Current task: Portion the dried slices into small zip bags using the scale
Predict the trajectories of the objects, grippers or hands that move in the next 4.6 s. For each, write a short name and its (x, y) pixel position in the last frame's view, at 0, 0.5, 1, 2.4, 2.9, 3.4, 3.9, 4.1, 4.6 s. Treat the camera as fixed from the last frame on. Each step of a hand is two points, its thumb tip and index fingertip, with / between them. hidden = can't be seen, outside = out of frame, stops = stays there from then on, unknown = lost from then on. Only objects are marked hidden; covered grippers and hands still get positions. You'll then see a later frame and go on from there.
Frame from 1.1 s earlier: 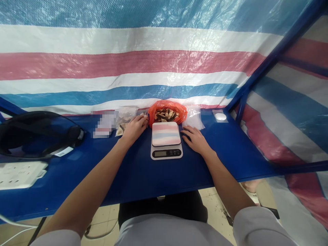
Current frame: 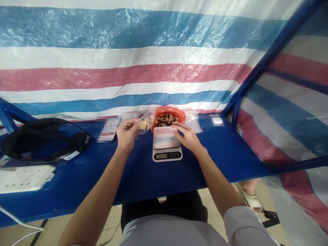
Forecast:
small clear zip bag of dried slices: (144, 123) (160, 131) (159, 131) (162, 133) (156, 129) stops
left hand: (141, 123)/(138, 121) (151, 129)/(148, 129) (140, 127)/(142, 125) (163, 128)/(162, 132) (160, 123)/(159, 128) (162, 120)/(161, 123) (161, 121)/(159, 124) (162, 121)/(160, 125) (157, 122)/(155, 126)
right hand: (174, 131)/(170, 126) (170, 126)/(170, 121) (169, 126)/(169, 125) (163, 123)/(165, 127) (160, 119)/(160, 122) (160, 124)/(160, 127) (162, 124)/(161, 126) (161, 125)/(160, 128) (163, 122)/(163, 124)

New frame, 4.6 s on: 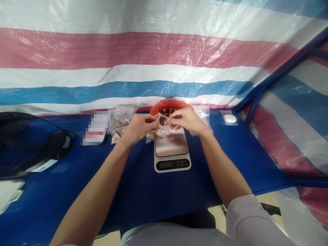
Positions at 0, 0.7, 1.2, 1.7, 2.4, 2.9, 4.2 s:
small clear zip bag of dried slices: (158, 129) (160, 128) (158, 126) (161, 122) (159, 121) (159, 113) (160, 101)
left hand: (161, 122)/(158, 126) (159, 121)/(157, 125) (156, 120)/(155, 120) (162, 132)/(163, 113) (162, 128)/(160, 114) (158, 122)/(152, 110) (161, 98)/(157, 95)
right hand: (169, 122)/(168, 124) (166, 123)/(165, 125) (170, 120)/(169, 122) (171, 117)/(170, 120) (162, 115)/(164, 120) (175, 107)/(173, 108) (171, 106)/(169, 109)

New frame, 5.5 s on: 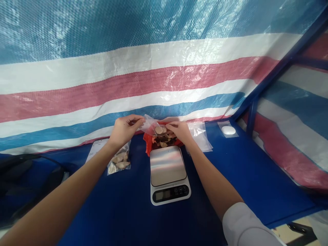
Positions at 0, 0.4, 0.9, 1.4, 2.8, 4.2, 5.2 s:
left hand: (145, 120)/(145, 122) (149, 114)/(149, 115) (145, 117)/(146, 118) (146, 116)/(146, 117) (148, 118)/(148, 120) stops

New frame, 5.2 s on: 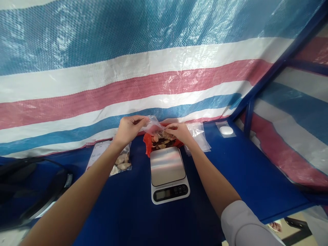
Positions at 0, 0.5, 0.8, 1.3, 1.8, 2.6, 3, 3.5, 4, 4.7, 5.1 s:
small clear zip bag of dried slices: (154, 126) (151, 127) (150, 128) (153, 135) (158, 151) (158, 155) (158, 157) (167, 152) (192, 149) (198, 135) (198, 136)
left hand: (148, 119)/(149, 122) (145, 120)/(146, 123) (141, 120)/(142, 122) (137, 132)/(139, 133) (141, 151)/(146, 148) (142, 154)/(142, 154) (153, 152)/(152, 147) (169, 152)/(166, 153) (190, 150)/(187, 150) (204, 152)/(204, 148) (204, 151)/(202, 148)
right hand: (165, 130)/(164, 130) (161, 133)/(162, 134) (163, 131)/(164, 134) (170, 131)/(169, 130) (171, 146)/(173, 145) (171, 150)/(173, 145) (169, 150)/(170, 146) (184, 145)/(184, 137) (199, 137)/(197, 134) (198, 124)/(197, 122) (200, 125)/(196, 120)

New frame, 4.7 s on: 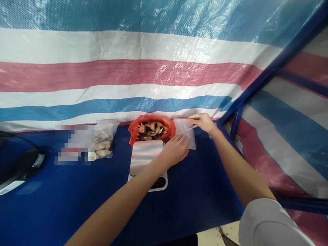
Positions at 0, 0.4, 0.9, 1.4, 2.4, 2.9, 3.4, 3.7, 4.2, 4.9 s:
left hand: (188, 149)/(189, 145) (188, 149)/(188, 146) (188, 152)/(188, 145) (189, 153)/(187, 144) (125, 154)/(129, 146) (126, 156)/(130, 148) (126, 156)/(129, 148) (126, 156)/(130, 148) (109, 147)/(113, 139) (110, 146)/(115, 138)
right hand: (186, 121)/(186, 120) (188, 123)/(186, 118) (180, 133)/(176, 129) (179, 133)/(174, 130) (172, 155)/(169, 148) (171, 156)/(169, 149) (171, 157)/(169, 148) (171, 156)/(169, 149) (171, 153)/(167, 146) (170, 154)/(167, 148)

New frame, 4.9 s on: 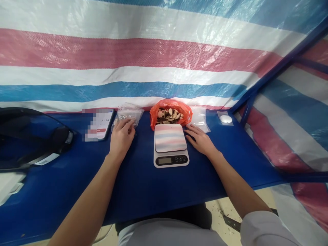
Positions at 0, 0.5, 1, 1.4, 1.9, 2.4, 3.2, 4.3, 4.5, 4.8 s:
small clear zip bag of dried slices: (126, 122) (126, 121) (156, 128) (160, 135) (158, 132) (160, 131) (157, 130) stops
left hand: (133, 125)/(136, 120) (131, 123)/(135, 121) (155, 128)/(154, 125) (158, 136)/(157, 133) (147, 128)/(149, 127) (160, 123)/(159, 129) (167, 113)/(164, 118) (168, 119)/(165, 121) stops
right hand: (187, 136)/(183, 131) (189, 134)/(184, 130) (176, 126)/(170, 118) (171, 126)/(167, 120) (172, 126)/(170, 123) (167, 123)/(166, 119) (163, 119)/(162, 120) (166, 122)/(165, 126) stops

